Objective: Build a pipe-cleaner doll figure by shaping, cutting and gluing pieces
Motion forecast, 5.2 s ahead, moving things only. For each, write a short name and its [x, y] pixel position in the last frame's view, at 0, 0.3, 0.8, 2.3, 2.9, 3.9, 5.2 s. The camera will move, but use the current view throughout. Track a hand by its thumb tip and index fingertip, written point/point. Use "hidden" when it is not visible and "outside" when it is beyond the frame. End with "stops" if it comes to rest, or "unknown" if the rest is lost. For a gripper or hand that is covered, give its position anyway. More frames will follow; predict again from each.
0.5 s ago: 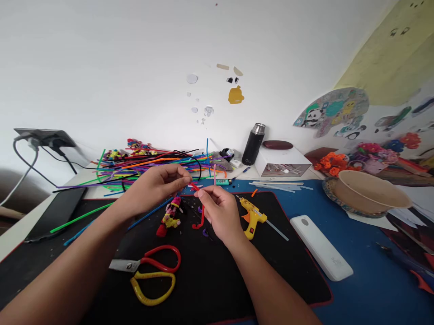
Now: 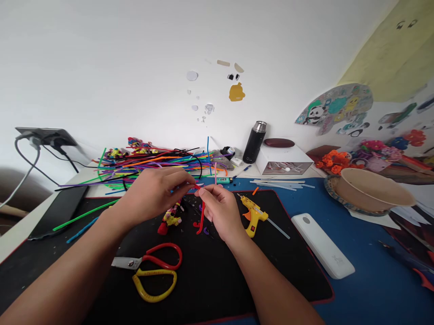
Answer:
red pipe cleaner: [203, 208] [202, 210] [193, 210] [193, 217] [189, 212] [190, 211] [200, 206]
left hand: [191, 185]/[193, 186] [191, 184]/[191, 187] [197, 185]/[193, 188] [191, 186]/[183, 196] [200, 182]/[190, 188] [194, 187]/[188, 190] [196, 181]/[189, 187]
right hand: [198, 188]/[197, 196] [198, 188]/[196, 196] [197, 190]/[197, 196] [190, 195]/[189, 204] [194, 191]/[192, 198] [191, 194]/[191, 202] [196, 188]/[196, 196]

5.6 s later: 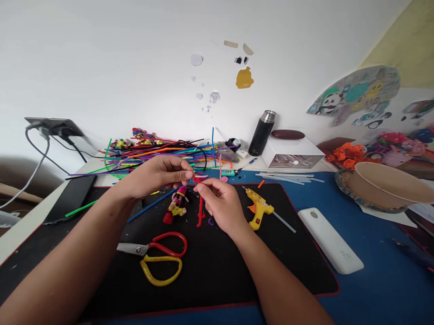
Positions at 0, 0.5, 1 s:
left hand: [197, 177]/[190, 181] [194, 187]/[192, 188] [197, 187]/[192, 186]

